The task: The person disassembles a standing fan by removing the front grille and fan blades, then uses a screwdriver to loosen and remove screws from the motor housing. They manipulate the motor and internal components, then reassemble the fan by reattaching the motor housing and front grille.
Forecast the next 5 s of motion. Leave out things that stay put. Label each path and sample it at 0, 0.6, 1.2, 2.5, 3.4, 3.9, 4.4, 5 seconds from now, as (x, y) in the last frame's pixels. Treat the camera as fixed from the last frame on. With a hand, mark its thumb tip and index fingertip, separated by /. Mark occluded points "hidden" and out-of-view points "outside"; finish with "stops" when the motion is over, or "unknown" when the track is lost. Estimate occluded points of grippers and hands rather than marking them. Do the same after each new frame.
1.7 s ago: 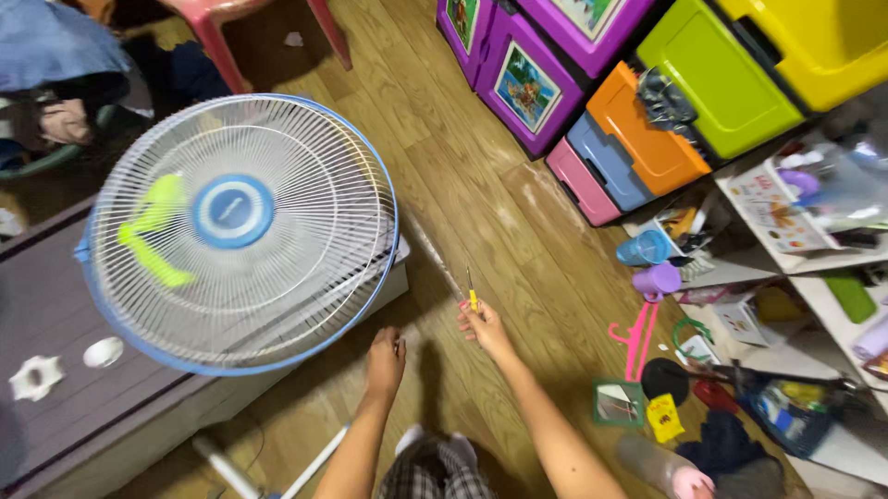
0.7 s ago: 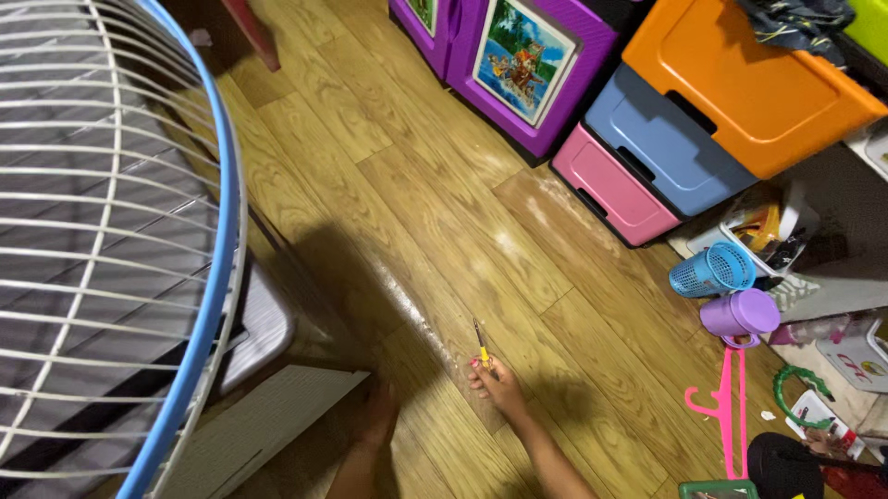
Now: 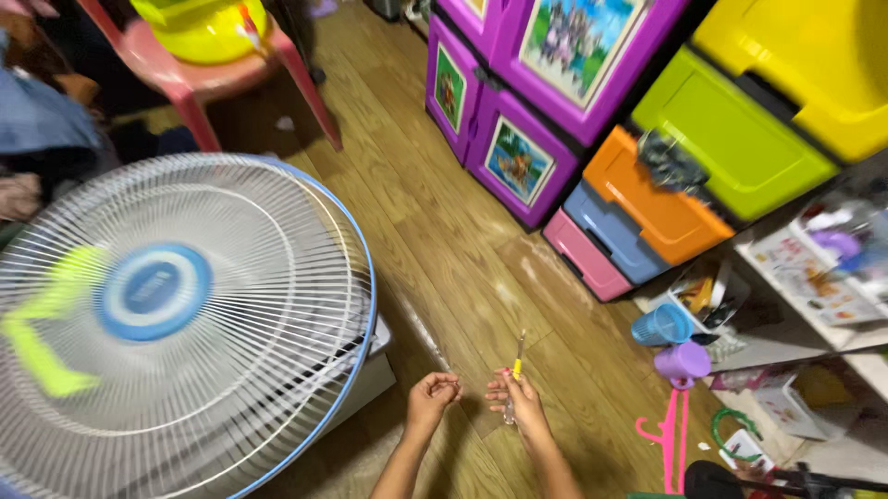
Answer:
yellow screwdriver with clear handle: (516, 370) (481, 464) outside (49, 388) outside outside hidden hidden
left hand: (453, 383)/(455, 377) outside/(281, 481) outside outside unknown
right hand: (507, 372)/(497, 371) (467, 487)/(437, 477) outside (18, 414)/(42, 430) outside outside unknown

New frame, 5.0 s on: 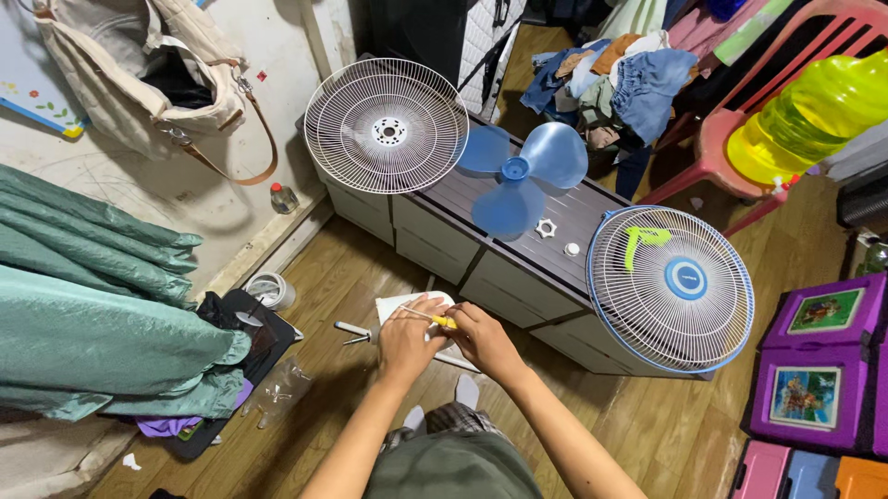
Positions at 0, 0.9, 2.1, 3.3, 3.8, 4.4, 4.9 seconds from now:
yellow screwdriver with clear handle: (443, 322) (455, 282) (449, 286) (465, 295) (443, 317) (446, 302) (452, 304)
left hand: (443, 338)/(444, 308) (456, 313)/(444, 319) (437, 310)/(428, 323) (448, 335)/(427, 333) (440, 341)/(429, 287) (455, 326)/(429, 278) (449, 327)/(428, 284)
right hand: (448, 335)/(444, 317) (443, 293)/(449, 300) (432, 297)/(440, 300) (447, 299)/(464, 316) (434, 330)/(454, 331) (443, 316)/(448, 312) (445, 314)/(452, 317)

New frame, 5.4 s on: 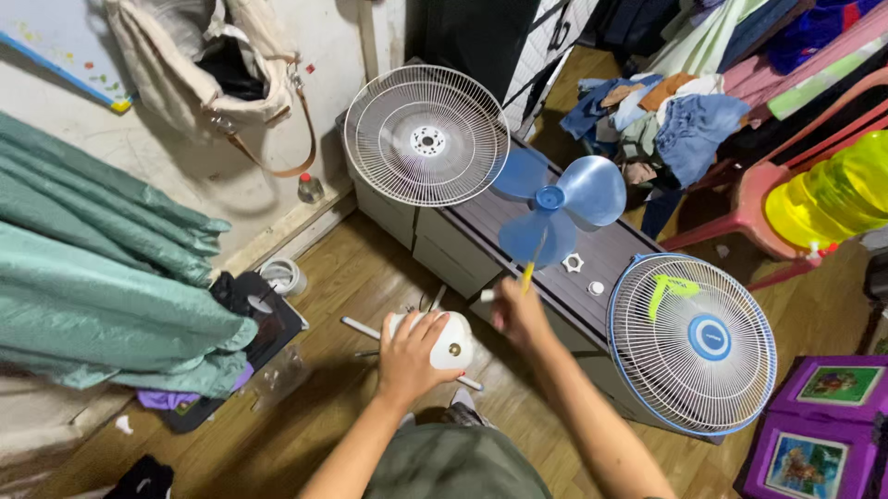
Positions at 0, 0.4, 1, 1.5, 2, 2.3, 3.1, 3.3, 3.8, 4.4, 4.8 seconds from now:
yellow screwdriver with clear handle: (527, 276) (509, 288) (530, 349) (550, 375) (612, 393) (662, 400) (716, 411) (714, 402) (692, 392) (692, 373) (666, 386)
standing fan body with white motor housing: (436, 341) (443, 343) (428, 371) stops
small white cylindrical oscillation knob: (487, 295) (484, 309) (521, 387) (545, 419) (563, 366) (613, 355) (678, 348) (690, 350) (703, 363) (697, 346) (673, 322)
left hand: (462, 377)/(447, 317) (467, 380)/(449, 316) (524, 408)/(526, 376) (546, 430)/(555, 411) (551, 360)/(555, 352) (599, 351)/(601, 348) (671, 342)/(661, 324) (687, 349)/(676, 328) (701, 364)/(693, 344) (686, 345)/(686, 332) (667, 324)/(667, 315)
right hand: (498, 285)/(498, 298) (493, 304)/(494, 315) (522, 370)/(513, 384) (539, 394)/(531, 411) (606, 397)/(592, 407) (672, 410)/(657, 419) (723, 431)/(718, 416) (719, 423)/(721, 404) (700, 412)/(677, 396) (699, 388)/(683, 371) (670, 398)/(660, 386)

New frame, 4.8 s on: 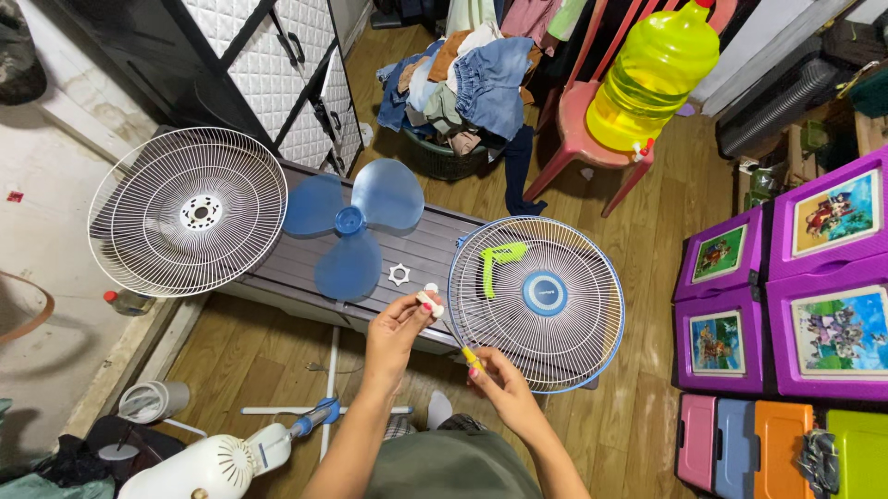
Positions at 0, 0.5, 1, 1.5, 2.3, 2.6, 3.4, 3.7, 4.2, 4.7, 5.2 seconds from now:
yellow screwdriver with clear handle: (472, 359) (468, 324) (469, 319) (440, 273) (447, 259) (456, 244) (322, 340) (278, 422) (245, 467) (287, 434) (328, 357)
standing fan body with white motor housing: (191, 473) (191, 473) (191, 473) (191, 473) (191, 473) (191, 473) (199, 451) (209, 450) (220, 445) (272, 407) (333, 341)
small white cylindrical oscillation knob: (430, 304) (432, 331) (434, 325) (426, 288) (426, 273) (423, 264) stops
left hand: (426, 308)/(431, 296) (425, 335)/(428, 317) (417, 344)/(403, 314) (383, 321)/(394, 321) (389, 285)/(405, 289) (349, 263)/(372, 257) (113, 480)/(116, 447) outside outside/(146, 489) (223, 482)/(207, 447) (294, 410)/(292, 369)
right hand: (475, 371)/(470, 360) (453, 335)/(436, 324) (443, 326)/(443, 324) (430, 283)/(437, 280) (438, 265)/(438, 267) (447, 258)/(432, 248) (309, 362)/(289, 354) (263, 438)/(251, 425) (238, 483)/(221, 458) (272, 441)/(275, 407) (289, 394)/(335, 340)

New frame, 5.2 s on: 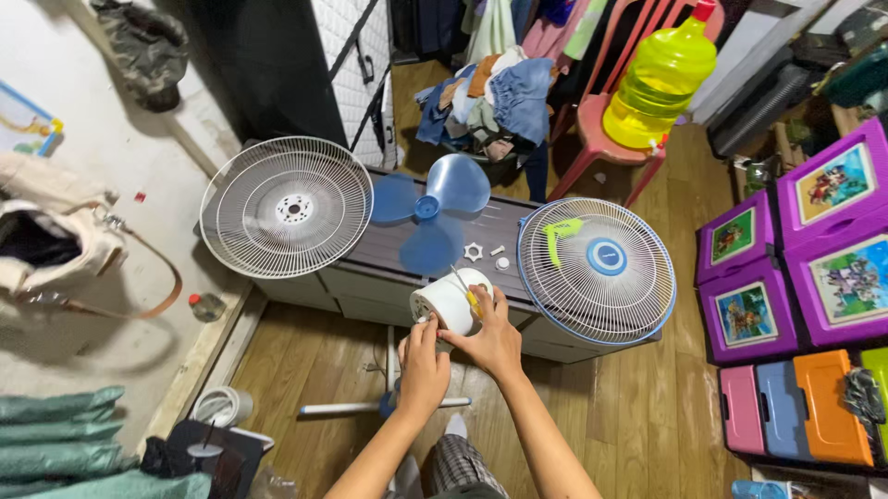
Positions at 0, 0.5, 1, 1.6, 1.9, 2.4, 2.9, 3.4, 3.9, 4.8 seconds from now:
yellow screwdriver with clear handle: (472, 299) (503, 271) (521, 252) (526, 246) (520, 243) (528, 272) (520, 275) (510, 304) (487, 282) (483, 278)
standing fan body with white motor housing: (451, 301) (475, 276) (487, 259) (493, 252) (492, 246) (502, 255) (506, 253) stops
left hand: (440, 353)/(434, 317) (454, 304)/(457, 277) (477, 288)/(474, 263) (487, 281)/(486, 254) (479, 268)/(479, 245) (466, 253)/(484, 225) (504, 245)/(511, 242) (508, 243)/(517, 241) (513, 243)/(518, 244) (515, 245)/(521, 247)
right hand: (441, 334)/(474, 286) (477, 300)/(502, 258) (497, 275)/(516, 236) (505, 264)/(520, 229) (498, 264)/(515, 228) (504, 275)/(529, 266) (499, 269)/(523, 265) (501, 311)/(514, 309) (479, 284)/(492, 282) (473, 283)/(472, 293)

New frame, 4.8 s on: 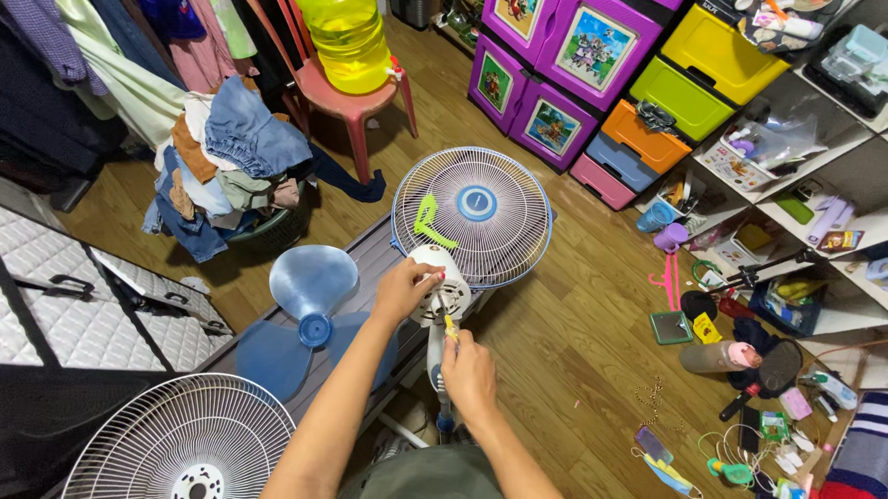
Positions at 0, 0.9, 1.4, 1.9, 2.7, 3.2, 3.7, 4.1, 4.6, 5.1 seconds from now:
left hand: (440, 277)/(442, 271) (434, 279)/(443, 270) (436, 278)/(443, 270) (420, 284)/(414, 284) (447, 307)/(452, 317) (447, 310)/(453, 313) (447, 307)/(448, 311) stops
right hand: (450, 339)/(456, 344) (459, 332)/(447, 342) (456, 331)/(466, 344) (456, 332)/(463, 325) (465, 338)/(445, 346) (457, 346)/(433, 353) (445, 336)/(439, 348) (444, 347)/(446, 351) (447, 348)/(434, 348) (454, 347)/(435, 353)

